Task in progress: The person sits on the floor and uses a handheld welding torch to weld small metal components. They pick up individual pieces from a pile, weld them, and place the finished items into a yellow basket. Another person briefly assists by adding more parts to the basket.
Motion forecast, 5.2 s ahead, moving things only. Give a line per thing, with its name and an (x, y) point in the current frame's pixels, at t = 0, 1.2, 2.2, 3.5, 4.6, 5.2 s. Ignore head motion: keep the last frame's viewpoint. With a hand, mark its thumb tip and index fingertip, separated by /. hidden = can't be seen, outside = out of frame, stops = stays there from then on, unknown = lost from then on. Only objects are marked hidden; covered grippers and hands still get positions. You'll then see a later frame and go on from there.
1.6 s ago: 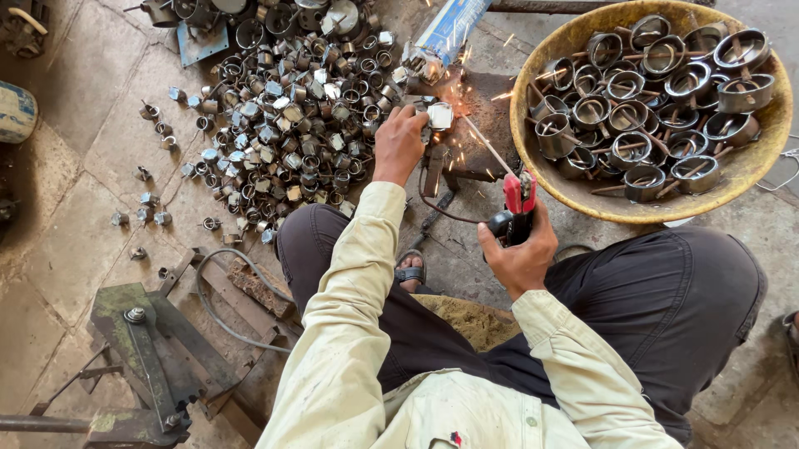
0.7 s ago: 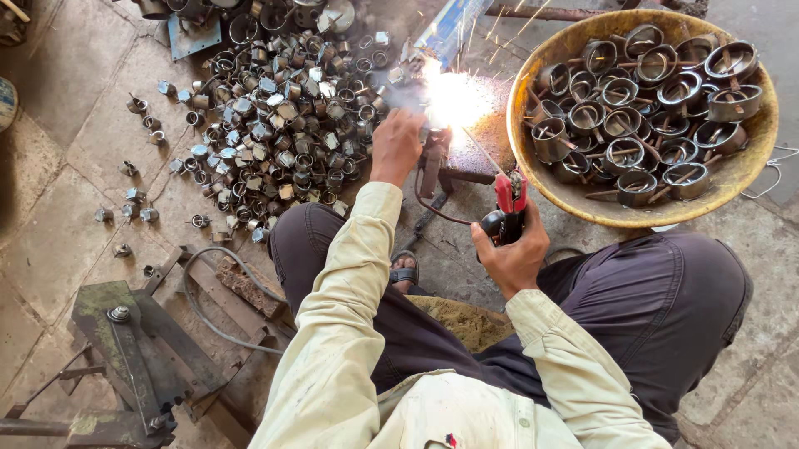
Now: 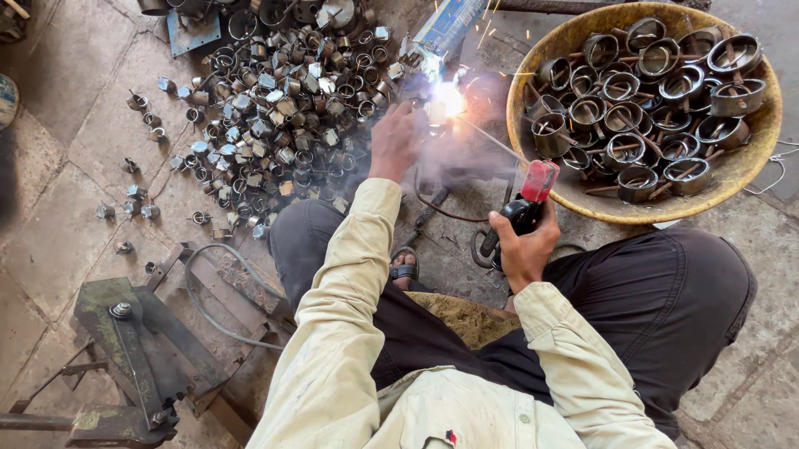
red and black welding electrode holder with rod: (529, 200) (522, 200) (518, 196) (580, 193) (689, 209) (714, 221)
steel cylindrical part with square plate and pin: (433, 112) (431, 113) (431, 110) (425, 114) (549, 144) (472, 121)
left hand: (417, 131)/(423, 123) (410, 130)/(420, 117) (409, 125)/(418, 115) (398, 131)/(407, 118) (511, 117)/(522, 109) (447, 98)/(469, 86)
right hand: (494, 215)/(518, 200) (486, 216)/(515, 197) (481, 212)/(514, 187) (570, 196)/(584, 167) (624, 192)/(670, 181) (660, 202)/(691, 180)

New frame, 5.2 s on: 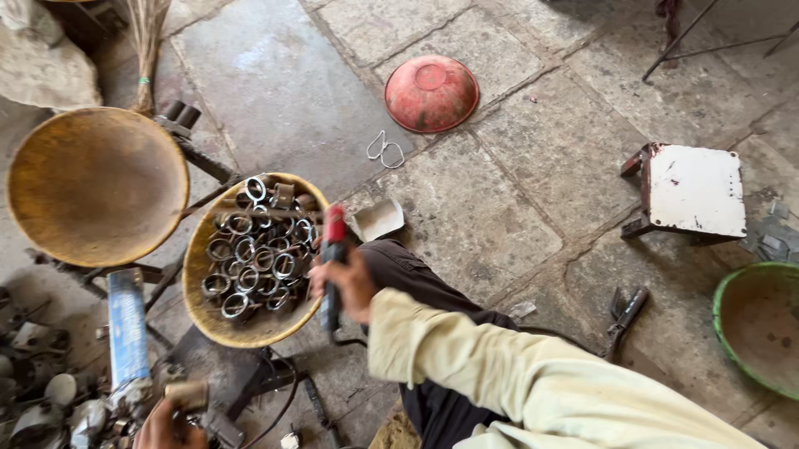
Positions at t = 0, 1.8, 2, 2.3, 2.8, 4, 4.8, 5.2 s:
red and black welding electrode holder with rod: (332, 256) (440, 265) (440, 265) (440, 265) (440, 265) (300, 340) (276, 377) (274, 377)
steel cylindrical part with square plate and pin: (186, 395) (157, 403) (157, 403) (156, 423) outside (168, 427) (159, 417) (158, 417)
right hand: (316, 276)/(318, 246) outside outside (680, 234)/(686, 230) (485, 251)/(475, 264) (304, 374)/(307, 333) (280, 419)/(281, 374) (278, 417)/(277, 375)

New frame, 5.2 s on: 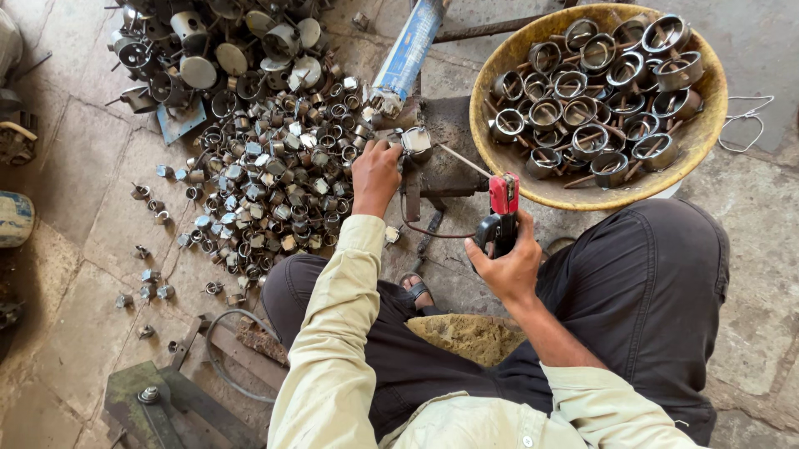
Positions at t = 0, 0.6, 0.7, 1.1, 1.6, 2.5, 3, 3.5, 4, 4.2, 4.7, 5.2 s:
red and black welding electrode holder with rod: (502, 213) (498, 212) (503, 212) (505, 212) (504, 209) (491, 218) (512, 209) (510, 207) (518, 206) (524, 207) (515, 203) (515, 204)
right hand: (469, 239)/(502, 212) (467, 237)/(497, 213) (470, 236)/(500, 214) (470, 236)/(500, 216) (471, 234)/(501, 211) (466, 241)/(493, 217) (477, 236)/(507, 213) (477, 231)/(504, 210) (484, 229)/(503, 219) (487, 226)/(507, 219) (479, 226)/(503, 214) (480, 227)/(500, 217)

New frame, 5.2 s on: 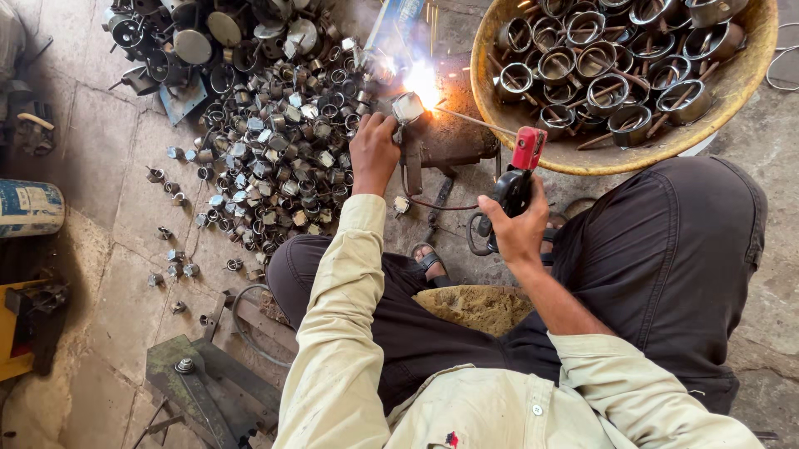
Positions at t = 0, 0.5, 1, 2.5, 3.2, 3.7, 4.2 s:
red and black welding electrode holder with rod: (519, 172) (519, 176) (515, 175) (509, 180) (504, 179) (518, 184) (481, 192)
right hand: (482, 200)/(505, 186) (482, 204)/(505, 192) (480, 203)/(502, 193) (475, 208)/(499, 190) (470, 207)/(497, 190) (490, 202)/(505, 191) (460, 223)/(487, 192)

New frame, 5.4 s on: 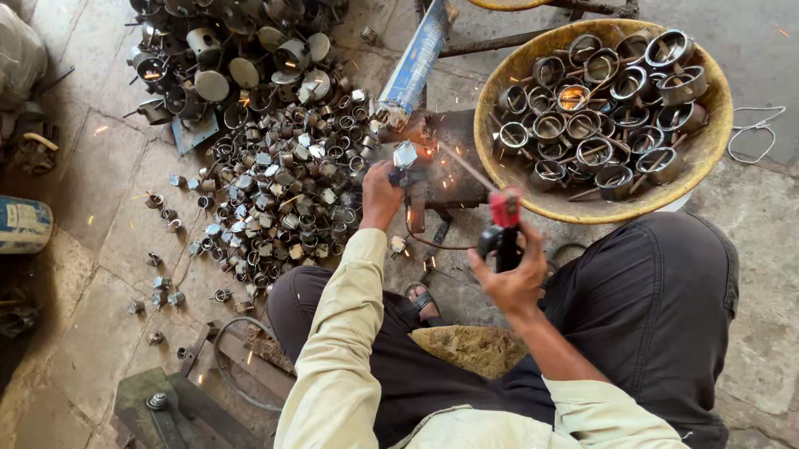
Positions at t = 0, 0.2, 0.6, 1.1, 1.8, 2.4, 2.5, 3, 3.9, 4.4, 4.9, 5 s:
red and black welding electrode holder with rod: (504, 228) (491, 228) (492, 227) (491, 227) (499, 224) (498, 223) (498, 225) (519, 221) (795, 240) (795, 249) (745, 234) (740, 233)
steel cylindrical part with square plate and pin: (404, 156) (408, 158) (408, 157) (407, 156) (410, 151) (410, 150) (411, 152) (419, 147) (470, 136) (505, 128) (510, 134) (509, 133)
left hand: (399, 179)/(395, 163) (398, 181)/(397, 162) (399, 180)/(398, 163) (399, 178)/(399, 162) (400, 177)/(399, 160) (400, 174)/(401, 159) (402, 175)/(401, 163) (401, 176)/(401, 158) (433, 105)/(431, 96) (516, 132)/(517, 120) (517, 149)/(517, 125) (511, 151)/(510, 127)
right hand: (473, 251)/(518, 221) (463, 254)/(501, 218) (465, 254)/(500, 218) (465, 254)/(502, 219) (467, 251)/(509, 218) (467, 250)/(507, 218) (468, 251)/(508, 220) (484, 243)/(534, 218) (786, 252)/(765, 223) (786, 257)/(785, 227) (731, 244)/(735, 219) (718, 245)/(724, 217)

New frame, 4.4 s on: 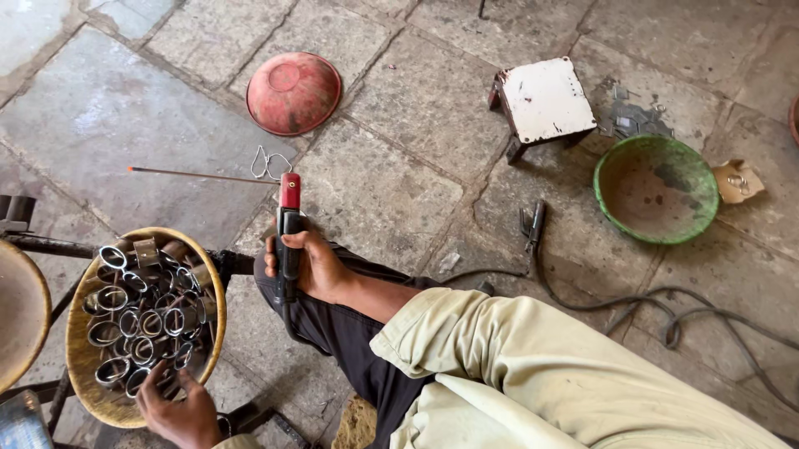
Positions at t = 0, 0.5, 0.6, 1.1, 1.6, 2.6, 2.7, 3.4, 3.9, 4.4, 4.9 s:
red and black welding electrode holder with rod: (288, 227) (270, 254) (269, 257) (253, 258) (237, 249) (208, 279) (212, 287) (215, 344) (213, 376) (209, 396) (211, 393)
steel cylindrical part with square plate and pin: (169, 382) (193, 363) (195, 361) (177, 339) (143, 389) (200, 303) (195, 312) hidden hidden hidden hidden
steel cylindrical part with square plate and pin: hidden hidden hidden hidden hidden hidden hidden (171, 429) (161, 443) (152, 446) (158, 438)
left hand: (179, 369)/(165, 368) (209, 360)/(190, 353) (213, 362)/(191, 358) (200, 351)/(160, 337) (166, 385)/(139, 383) (206, 318)/(188, 300) (203, 327)/(179, 314) (186, 448)/outside outside outside outside
right hand: (286, 239)/(276, 226) (268, 270)/(264, 253) (268, 277)/(261, 259) (265, 269)/(252, 265) (219, 259)/(228, 226) (206, 303)/(187, 263) (209, 298)/(182, 275) (208, 340)/(203, 344) (224, 411)/(212, 373) (222, 430)/(197, 389) (224, 426)/(199, 384)

